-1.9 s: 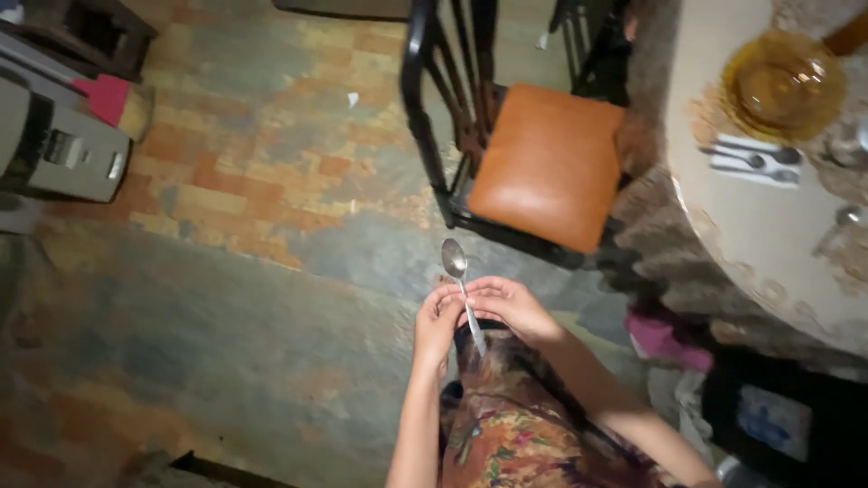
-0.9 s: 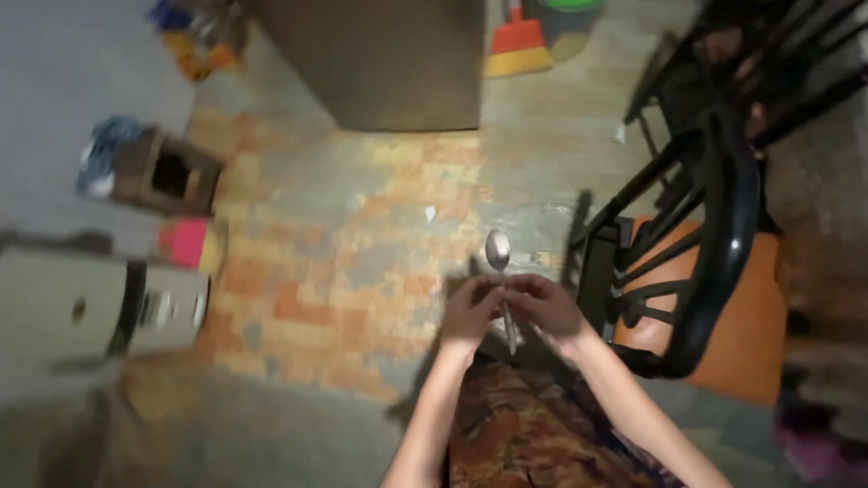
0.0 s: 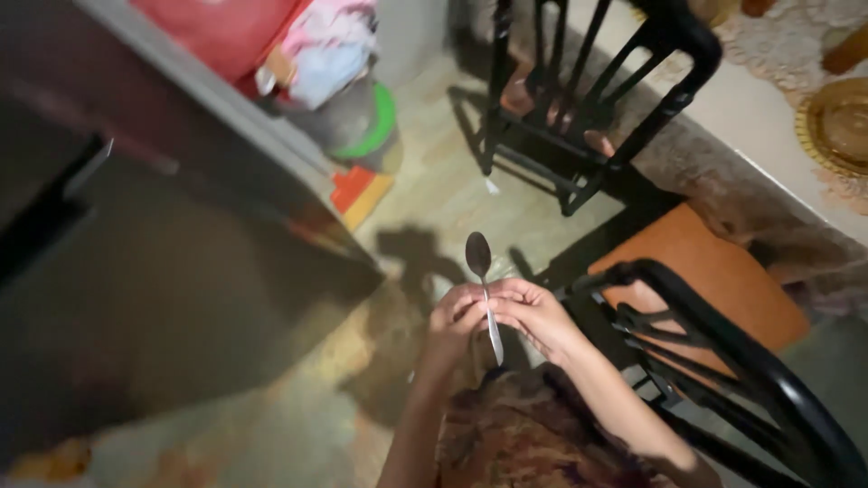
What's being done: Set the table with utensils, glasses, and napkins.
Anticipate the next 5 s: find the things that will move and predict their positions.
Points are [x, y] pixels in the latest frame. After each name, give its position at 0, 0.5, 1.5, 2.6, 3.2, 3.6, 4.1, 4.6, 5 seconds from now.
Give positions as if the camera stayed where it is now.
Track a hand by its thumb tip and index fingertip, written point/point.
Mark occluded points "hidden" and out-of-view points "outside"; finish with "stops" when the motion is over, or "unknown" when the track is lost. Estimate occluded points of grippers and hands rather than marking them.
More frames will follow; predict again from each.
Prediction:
large metal spoon: [486, 290] [555, 244] outside outside outside outside outside outside outside
left hand: [483, 303]/[482, 290] [543, 247]/[550, 241] outside outside outside outside outside outside outside
right hand: [494, 302]/[486, 293] [558, 256]/[556, 246] outside outside outside outside outside outside outside

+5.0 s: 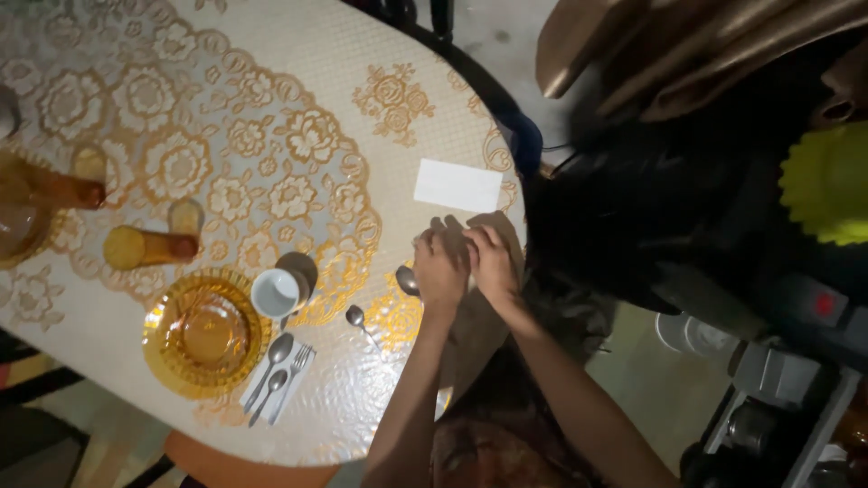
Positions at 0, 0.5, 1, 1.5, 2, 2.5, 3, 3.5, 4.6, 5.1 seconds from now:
folded white paper napkin: [458, 186] [457, 188] [453, 194] [429, 264] [379, 411] outside outside outside outside outside
left hand: [463, 249]/[439, 229] [443, 208]/[428, 200] [453, 213]/[450, 219] [421, 270]/[426, 263] [366, 440]/[363, 418] outside outside outside outside outside
right hand: [471, 245]/[466, 231] [467, 221]/[466, 204] [464, 214]/[461, 208] [445, 279]/[447, 264] [381, 406]/[374, 399] outside outside outside outside outside

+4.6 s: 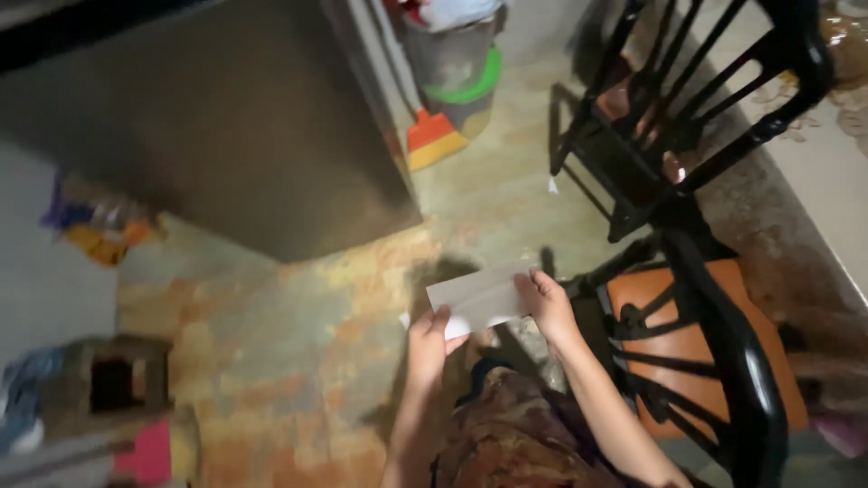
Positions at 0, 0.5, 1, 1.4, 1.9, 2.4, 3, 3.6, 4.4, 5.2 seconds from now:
folded white paper napkin: [483, 300] [566, 79] outside outside outside outside outside outside outside outside
left hand: [443, 308]/[453, 306] [512, 132]/[525, 145] outside/[638, 14] outside outside outside outside [843, 112]/[865, 106] [863, 93]/[848, 99] outside
right hand: [519, 279]/[511, 282] [597, 138]/[586, 145] [711, 36]/[699, 41] [854, 13]/[841, 16] outside [861, 123]/[857, 128] [829, 127]/[830, 134] [850, 114]/outside outside outside/[791, 1]

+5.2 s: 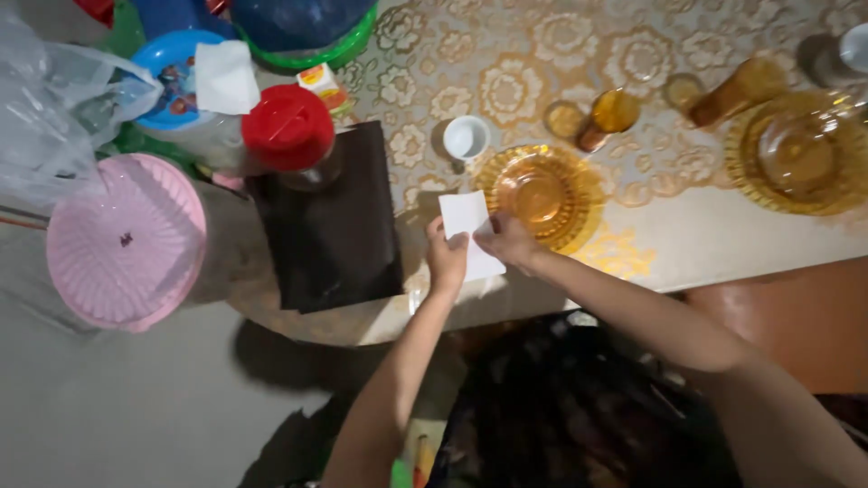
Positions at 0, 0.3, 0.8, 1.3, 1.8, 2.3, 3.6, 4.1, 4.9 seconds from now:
folded white paper napkin: [471, 235] [457, 239] [455, 224] stops
left hand: [465, 234]/[441, 218] [449, 240]/[442, 215] [445, 246]/[441, 223] [445, 230]/[432, 204] [445, 165]/[443, 143] [443, 170]/[444, 148] [488, 219]/[475, 199] [498, 208]/[482, 186] [511, 209]/[494, 191]
right hand: [475, 237]/[476, 232] [465, 241]/[474, 207] [458, 241]/[454, 218] [457, 219]/[463, 192] [447, 194]/[459, 159] [455, 197]/[459, 161] [577, 213]/[606, 204] [582, 206]/[607, 196] [597, 201]/[623, 191]

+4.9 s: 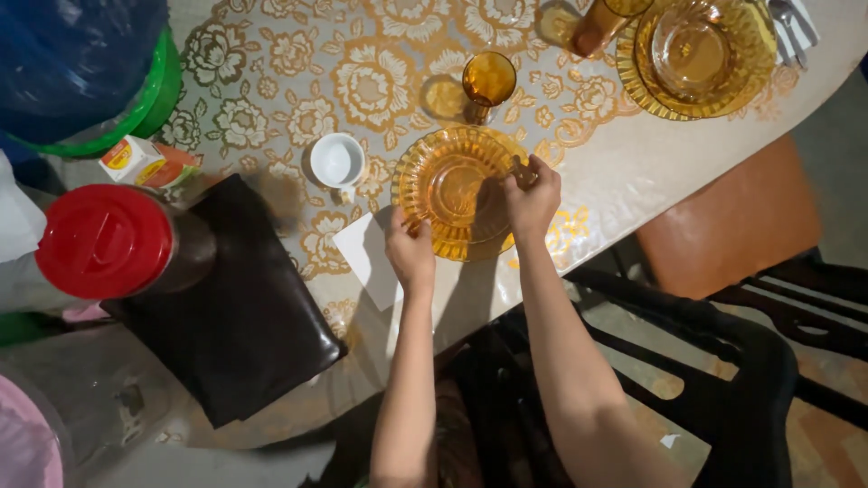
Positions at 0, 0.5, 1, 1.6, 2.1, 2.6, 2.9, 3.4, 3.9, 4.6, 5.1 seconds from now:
folded white paper napkin: [370, 256] [370, 256] [370, 256] [370, 256] [370, 256] [370, 256] [370, 256] [370, 256] [376, 266] [405, 250] [405, 253]
amber glass plate with bowl: [460, 191] [465, 195] [466, 190] [470, 196] [470, 196] [471, 198] [482, 196] stops
left hand: [425, 221]/[399, 207] [434, 223]/[402, 212] [442, 190]/[404, 175] [465, 118]/[455, 89] [458, 121]/[452, 89] [431, 195]/[400, 191] [440, 195]/[410, 190] [458, 146]/[442, 121] [380, 288]/[369, 268] [415, 280]/[403, 259] [419, 279]/[400, 259]
right hand: [511, 177]/[534, 157] [515, 177]/[537, 157] [515, 159]/[545, 140] [483, 113]/[501, 75] [495, 117]/[521, 76] [526, 132]/[523, 153] [534, 129]/[535, 152] [516, 120]/[526, 124] [371, 272]/[371, 264] [418, 269]/[414, 257] [423, 276]/[415, 250]

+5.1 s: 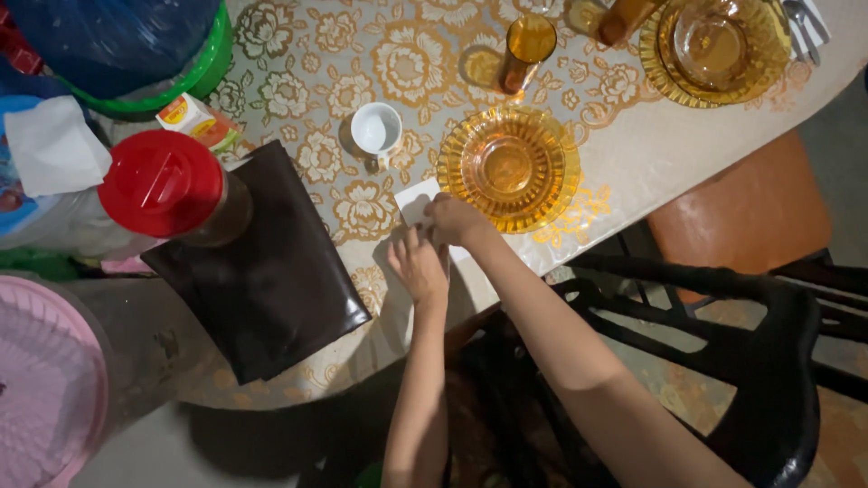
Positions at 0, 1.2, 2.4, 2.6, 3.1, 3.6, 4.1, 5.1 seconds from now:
small white cup: [376, 130] [410, 113] [418, 126] [418, 126] [418, 126] hidden hidden hidden
left hand: [442, 246]/[424, 226] [396, 130]/[390, 118] [545, 378]/[532, 303] outside outside outside outside outside
right hand: [444, 246]/[438, 221] [431, 103]/[427, 113] [544, 376]/[531, 289] outside outside outside outside outside

